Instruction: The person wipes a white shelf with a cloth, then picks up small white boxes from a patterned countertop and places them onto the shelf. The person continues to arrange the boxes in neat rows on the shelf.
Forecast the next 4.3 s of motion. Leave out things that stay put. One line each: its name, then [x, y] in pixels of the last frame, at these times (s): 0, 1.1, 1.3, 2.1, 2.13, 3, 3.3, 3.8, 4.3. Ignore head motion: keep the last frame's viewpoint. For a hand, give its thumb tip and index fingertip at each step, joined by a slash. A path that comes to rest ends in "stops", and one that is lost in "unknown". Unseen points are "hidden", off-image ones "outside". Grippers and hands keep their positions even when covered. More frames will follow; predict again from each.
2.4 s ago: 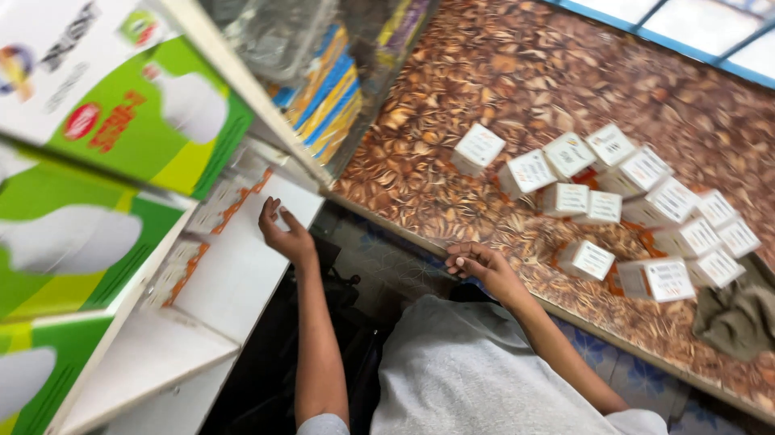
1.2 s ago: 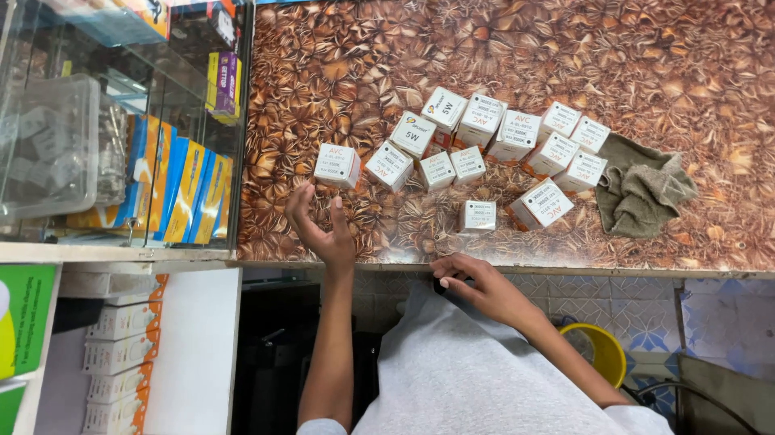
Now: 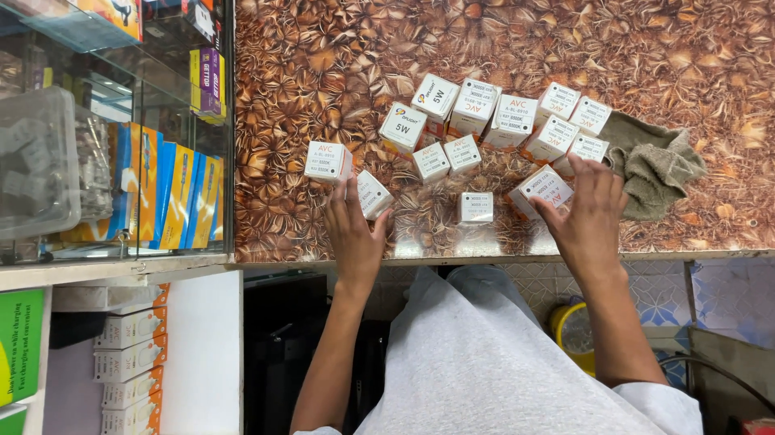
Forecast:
white AVC bulb box: [328, 162] [324, 164] [324, 161] [335, 157] [334, 157] [333, 161] [334, 171] [236, 284] [150, 311]
white AVC bulb box: [371, 195] [362, 178] [356, 173] [334, 192] [332, 191] [324, 197] [317, 205] [212, 332] [135, 358]
white AVC bulb box: [541, 192] [410, 205] [393, 198] [343, 230] [343, 228] [319, 231] [306, 236] [208, 366] [137, 386]
left hand: [389, 211]/[354, 174] [361, 173]/[305, 138] [366, 180]/[307, 144] [326, 162]/[314, 135] [310, 163]/[304, 145] [340, 247]/[289, 237] [325, 252]/[285, 246] [240, 360]/[207, 372] [163, 365]/[135, 393]
right hand: [535, 193]/[570, 157] [424, 227]/[398, 188] [404, 220]/[383, 186] [347, 247]/[347, 218] [350, 245]/[350, 216] [333, 170]/[334, 140] [338, 184]/[338, 156] [258, 279]/[241, 255] [182, 298]/[156, 286]

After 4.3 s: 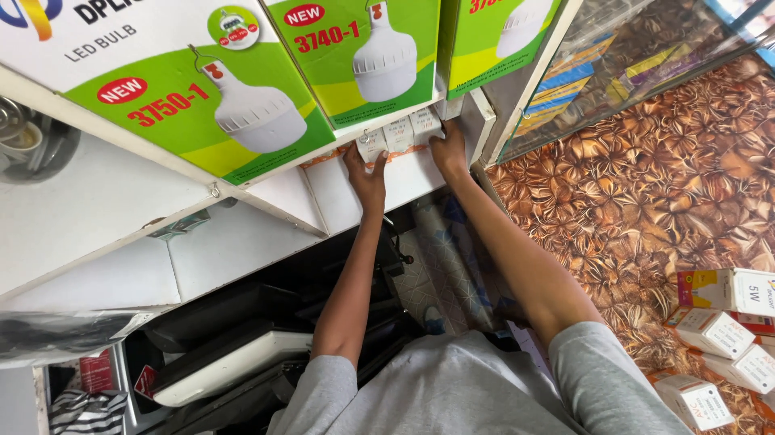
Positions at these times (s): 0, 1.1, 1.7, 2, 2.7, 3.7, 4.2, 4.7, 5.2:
white AVC bulb box: [372, 145] [347, 139] [379, 134] stops
left hand: [384, 154]/[355, 143] [410, 145]/[363, 143] [410, 147]/[370, 141] [407, 175]/[374, 172] [436, 209]/[414, 197] [771, 324]/outside [774, 329]/outside outside outside
right hand: [434, 140]/[437, 114] [560, 353]/[548, 338] [588, 387]/[578, 372] outside outside outside outside outside outside

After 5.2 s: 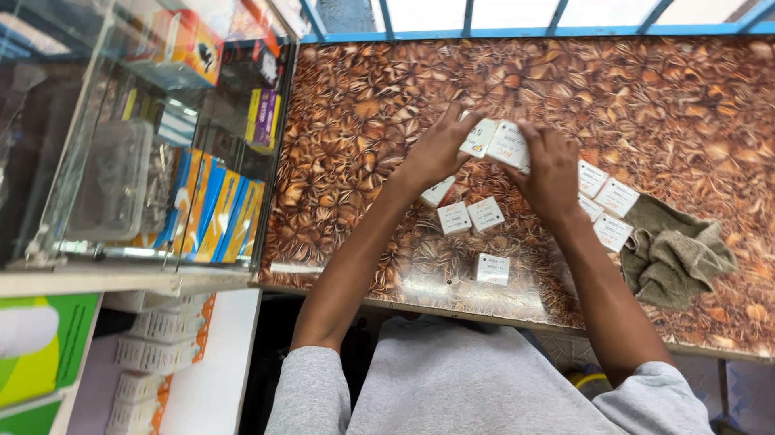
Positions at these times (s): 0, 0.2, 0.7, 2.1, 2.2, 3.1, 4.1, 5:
white 5W bulb box with colourful sides: [478, 137] [431, 133] [241, 394] [192, 356] [192, 356] [184, 373] stops
white AVC bulb box: [509, 144] [470, 131] [253, 369] [194, 330] [193, 330] [195, 342] stops
left hand: [467, 159]/[482, 115] [421, 165]/[425, 104] [267, 394]/[227, 372] [217, 340]/[167, 376] [218, 339]/[169, 375] [191, 378]/[164, 393] [179, 412]/[177, 400] [344, 337]/[352, 323]
right hand: [501, 165]/[521, 122] [464, 158]/[478, 103] [265, 382]/[238, 348] [239, 329]/[219, 322] [241, 329]/[219, 322] [414, 336]/[404, 320] unknown

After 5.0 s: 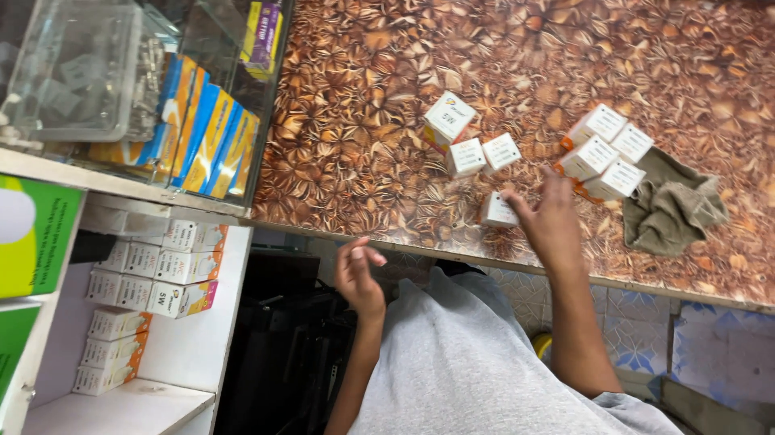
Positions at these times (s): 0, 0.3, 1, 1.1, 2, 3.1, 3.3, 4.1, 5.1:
small white AVC bulb box: [465, 157] [465, 157] [465, 157] [465, 157] [437, 176] [186, 418] [180, 403] hidden hidden
small white AVC bulb box: [500, 151] [500, 151] [500, 151] [500, 151] [467, 176] [176, 393] [165, 381] hidden hidden
small white AVC bulb box: [500, 210] [508, 207] [549, 104] [527, 114] [496, 170] [174, 361] [159, 352] hidden hidden
left hand: [354, 251]/[362, 239] [403, 235]/[414, 228] [449, 233]/[456, 228] [453, 229]/[457, 224] [467, 203]/[415, 171] [201, 402]/outside [197, 386]/[168, 430] [137, 370]/[116, 406] [141, 356]/[116, 399]
right hand: [500, 192]/[541, 168] [497, 222]/[528, 191] [545, 101]/[569, 93] [525, 107]/[550, 101] [491, 186]/[496, 157] [196, 364]/[152, 364] [176, 354]/[132, 358] [107, 377]/[73, 373] [344, 321]/[340, 322]

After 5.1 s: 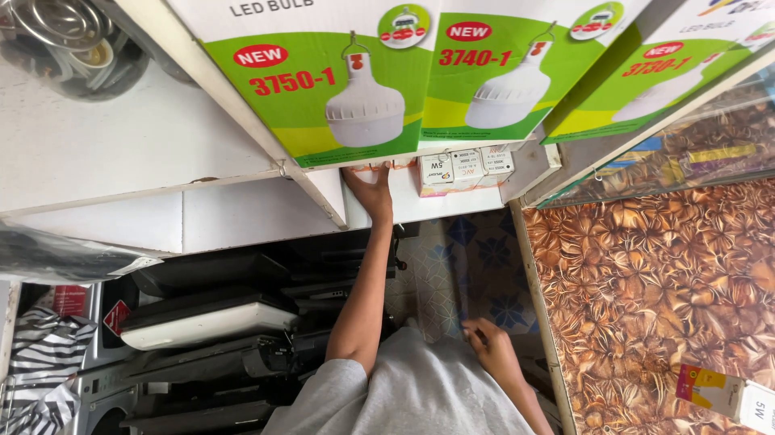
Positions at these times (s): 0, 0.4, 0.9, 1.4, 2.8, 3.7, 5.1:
white 5W bulb box with colourful sides: [727, 395] [727, 395] [727, 395] [727, 395] [535, 305] [416, 237] [394, 169]
small white AVC bulb box: hidden [363, 161] [349, 151] stops
left hand: [385, 163]/[343, 156] [388, 160]/[348, 148] [387, 197]/[392, 184] [401, 191]/[404, 180] [524, 332]/[528, 291] [425, 255]/[404, 216] [422, 219]/[400, 198]
right hand: [467, 332]/[461, 326] [489, 332]/[487, 324] [491, 344]/[489, 334] [547, 397]/[546, 388] [525, 334]/[572, 306] [448, 325]/[461, 289] outside

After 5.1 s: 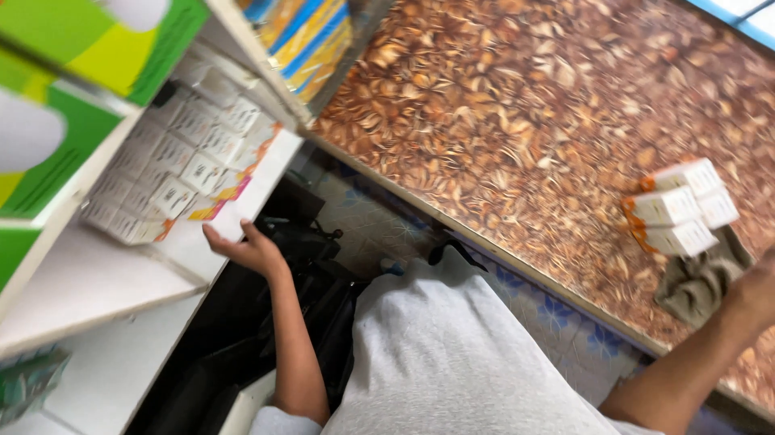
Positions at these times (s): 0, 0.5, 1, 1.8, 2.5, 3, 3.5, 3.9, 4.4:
pair of white and orange bulb boxes: [676, 193] [676, 193] [687, 200] [504, 219] [185, 240] [154, 270] [151, 276] stops
pair of white and orange bulb boxes: [699, 225] [699, 225] [706, 229] [554, 199] [264, 280] [193, 263] [170, 248] stops
left hand: [241, 223]/[204, 227] [454, 241]/[460, 247] [636, 253]/[729, 195] [525, 255]/[515, 187] [199, 261]/[144, 226] [161, 273]/[133, 266] [260, 313]/[232, 304] [220, 282]/[194, 289] [210, 273]/[179, 295]
right hand: [769, 234]/[767, 234] [719, 251]/outside [659, 258]/[750, 206] [551, 235]/[562, 161] [286, 306]/[232, 266] [222, 288]/[151, 260] [200, 265]/[139, 242] [205, 269]/[147, 253] [220, 260]/[171, 252]

